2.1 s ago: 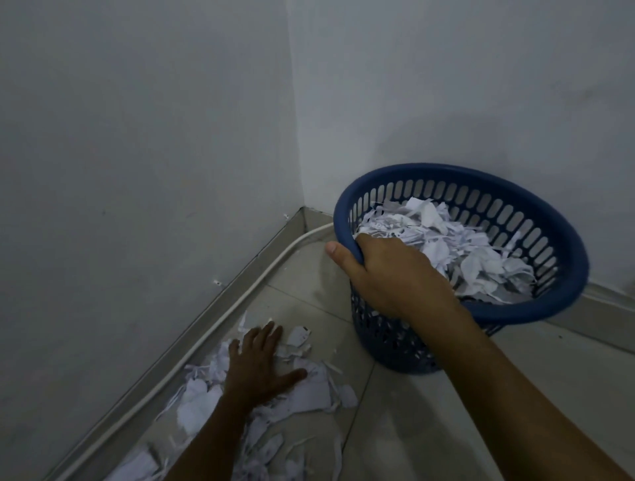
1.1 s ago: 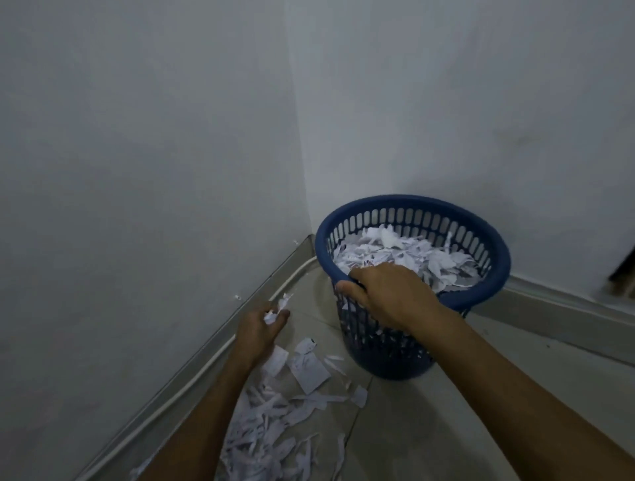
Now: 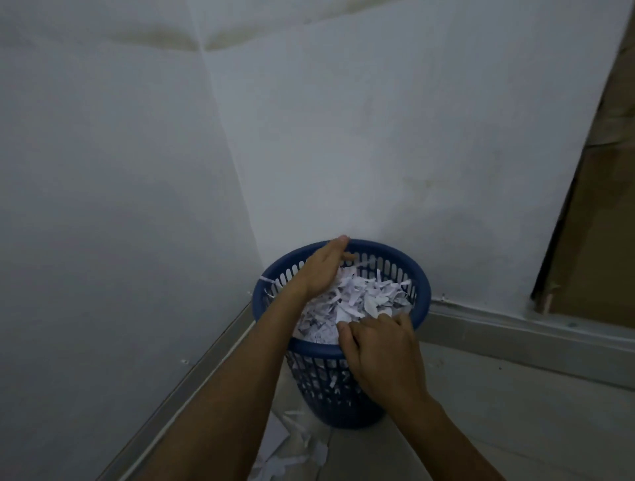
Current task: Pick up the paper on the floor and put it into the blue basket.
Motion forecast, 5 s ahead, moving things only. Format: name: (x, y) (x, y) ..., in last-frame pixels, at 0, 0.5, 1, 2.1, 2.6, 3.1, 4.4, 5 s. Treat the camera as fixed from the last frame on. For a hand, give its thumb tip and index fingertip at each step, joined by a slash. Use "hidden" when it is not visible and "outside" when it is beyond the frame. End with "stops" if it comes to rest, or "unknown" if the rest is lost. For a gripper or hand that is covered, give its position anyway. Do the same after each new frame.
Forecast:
handful of white paper scraps: (277, 432) (277, 432) (277, 432) (277, 432) (277, 431) (271, 440) (310, 250) (306, 295)
left hand: (346, 237)/(354, 245) (342, 284)/(340, 292) (276, 269)/(279, 271) (268, 419)/(244, 386) (291, 426)/(283, 398) (277, 430)/(275, 441) (318, 242)/(310, 248) (257, 323)/(260, 313)
right hand: (347, 319)/(359, 350) (335, 320)/(346, 348) (323, 325)/(331, 325) (252, 332)/(287, 346) (252, 338)/(289, 348) (254, 336)/(290, 346) (335, 326)/(348, 335) (278, 328)/(305, 350)

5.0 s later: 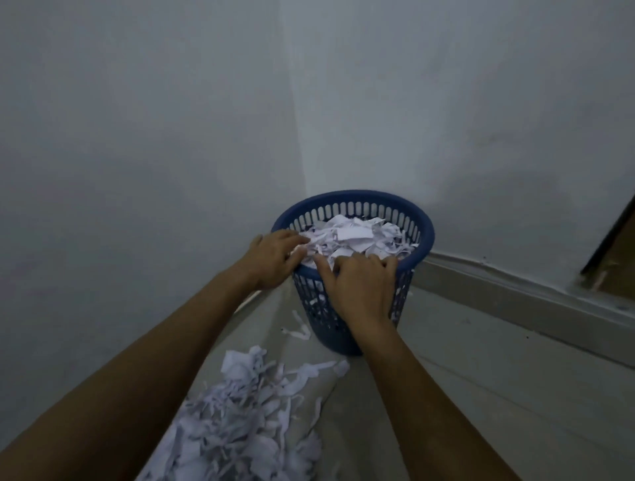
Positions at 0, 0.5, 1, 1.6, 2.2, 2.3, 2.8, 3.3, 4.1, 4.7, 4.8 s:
small bunch of white paper scraps: (327, 368) (327, 368) (327, 368) (327, 368) (324, 363) (316, 359) (278, 366) (227, 292) (331, 221) (320, 263) (320, 263)
left hand: (304, 247)/(306, 242) (279, 290)/(266, 253) (309, 336)/(293, 308) (355, 386)/(317, 347) (338, 365)/(323, 368) (330, 369)/(322, 371) (283, 358)/(280, 369) (239, 277)/(238, 290) (342, 197)/(336, 205) (263, 251)/(269, 245) (267, 270)/(259, 260)
right hand: (322, 252)/(342, 277) (301, 260)/(321, 283) (311, 262)/(333, 279) (312, 262)/(332, 278) (311, 261)/(331, 277) (311, 262)/(332, 278) (311, 261)/(332, 281) (311, 271)/(330, 292) (323, 281)/(328, 305) stops

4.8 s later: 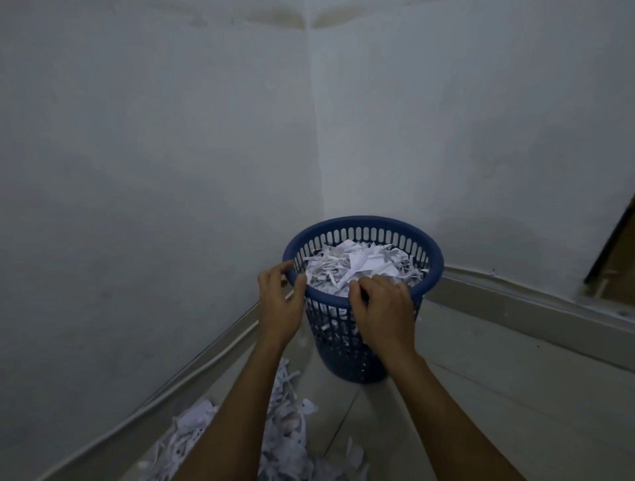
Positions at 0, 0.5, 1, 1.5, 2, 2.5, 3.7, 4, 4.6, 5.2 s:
clump of shredded white paper: (283, 387) (283, 387) (283, 387) (283, 387) (283, 387) (270, 389) (221, 278) (265, 199) (375, 207) (344, 253)
left hand: (303, 275)/(295, 266) (297, 271)/(300, 291) (328, 251)/(334, 247) (277, 284)/(282, 273) (280, 367)/(261, 350) (302, 384)/(282, 365) (245, 258)/(236, 278) (286, 190)/(276, 208) (380, 214)/(366, 211) (310, 264)/(285, 245)
right hand: (358, 281)/(364, 300) (355, 284)/(361, 305) (353, 286)/(358, 306) (322, 289)/(327, 296) (280, 284)/(299, 280) (280, 283)/(295, 286) (337, 260)/(343, 287) (363, 268)/(366, 287) (376, 276)/(376, 291) (376, 277)/(377, 291)

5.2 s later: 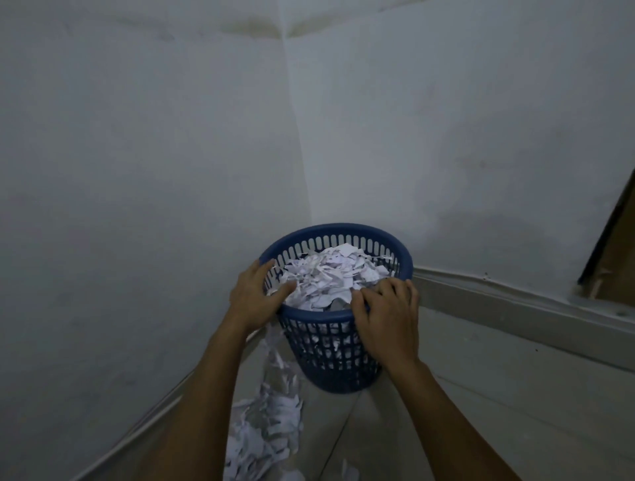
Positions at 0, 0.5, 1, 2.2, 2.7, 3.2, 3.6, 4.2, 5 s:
left hand: (293, 280)/(269, 259) (267, 272)/(260, 300) (320, 199)/(326, 210) (355, 296)/(344, 281) (287, 257)/(283, 240) (258, 268)/(253, 278) (281, 235)/(281, 244) (269, 272)/(263, 275) (291, 245)/(300, 243)
right hand: (362, 290)/(364, 305) (360, 292)/(361, 307) (359, 293)/(361, 308) (367, 286)/(365, 298) (361, 291)/(363, 301) (357, 294)/(359, 303) (356, 294)/(358, 305) (355, 293)/(358, 305) (349, 295)/(352, 305)

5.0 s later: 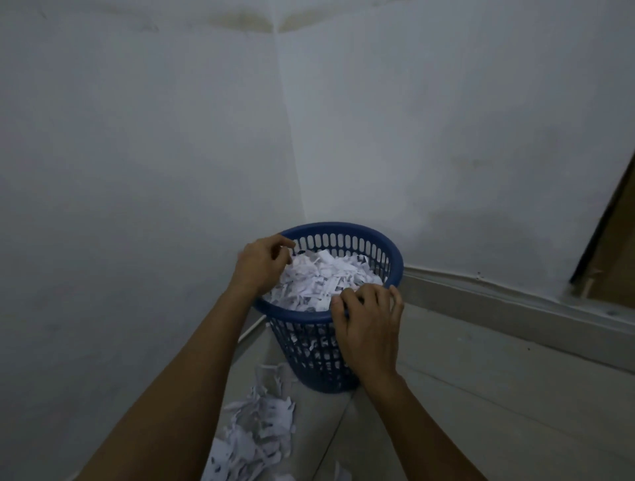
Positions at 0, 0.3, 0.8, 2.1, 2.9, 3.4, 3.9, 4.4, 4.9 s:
bunch of shredded white paper: (271, 415) (271, 415) (271, 415) (256, 407) (252, 255) (320, 267) (294, 287) stops
left hand: (283, 245)/(292, 243) (237, 322)/(232, 310) (295, 373)/(273, 344) (258, 382)/(248, 400) (254, 228)/(239, 249) (324, 252)/(318, 248) (254, 303)/(247, 301) (259, 252)/(261, 257) (253, 272)/(260, 266)
right hand: (342, 295)/(345, 305) (295, 300)/(316, 317) (305, 278)/(327, 295) (294, 296)/(311, 309) (318, 303)/(325, 330) (324, 312)/(328, 335) (317, 309)/(319, 329) (311, 318)/(312, 337) (306, 318)/(308, 337)

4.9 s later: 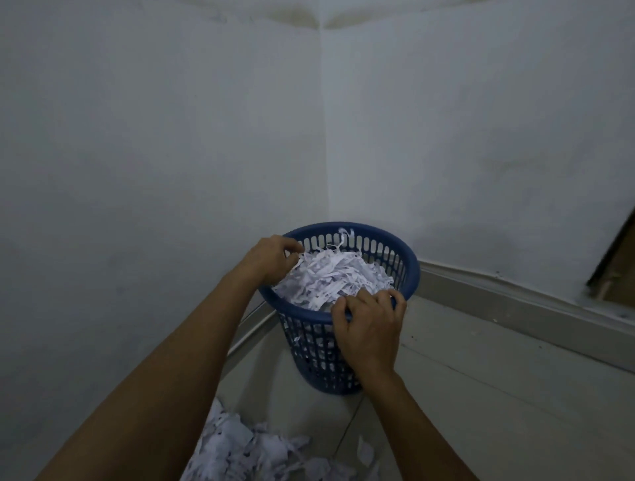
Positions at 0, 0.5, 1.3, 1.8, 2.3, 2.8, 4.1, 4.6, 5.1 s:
bundle of white paper strips: (223, 441) (223, 441) (224, 440) (221, 440) (229, 445) (206, 406) (299, 269) stops
left hand: (296, 253)/(301, 248) (257, 299)/(258, 272) (220, 451)/(203, 399) (250, 447)/(227, 409) (235, 447)/(221, 459) (201, 399)/(198, 407) (258, 248)/(263, 254) (193, 448)/(185, 416) outside
right hand: (348, 297)/(348, 316) (296, 302)/(308, 317) (266, 315)/(296, 325) (254, 322)/(285, 330) (254, 322)/(286, 330) (282, 315)/(297, 326) (318, 310)/(318, 324) (279, 322)/(305, 328) (268, 328)/(301, 331)

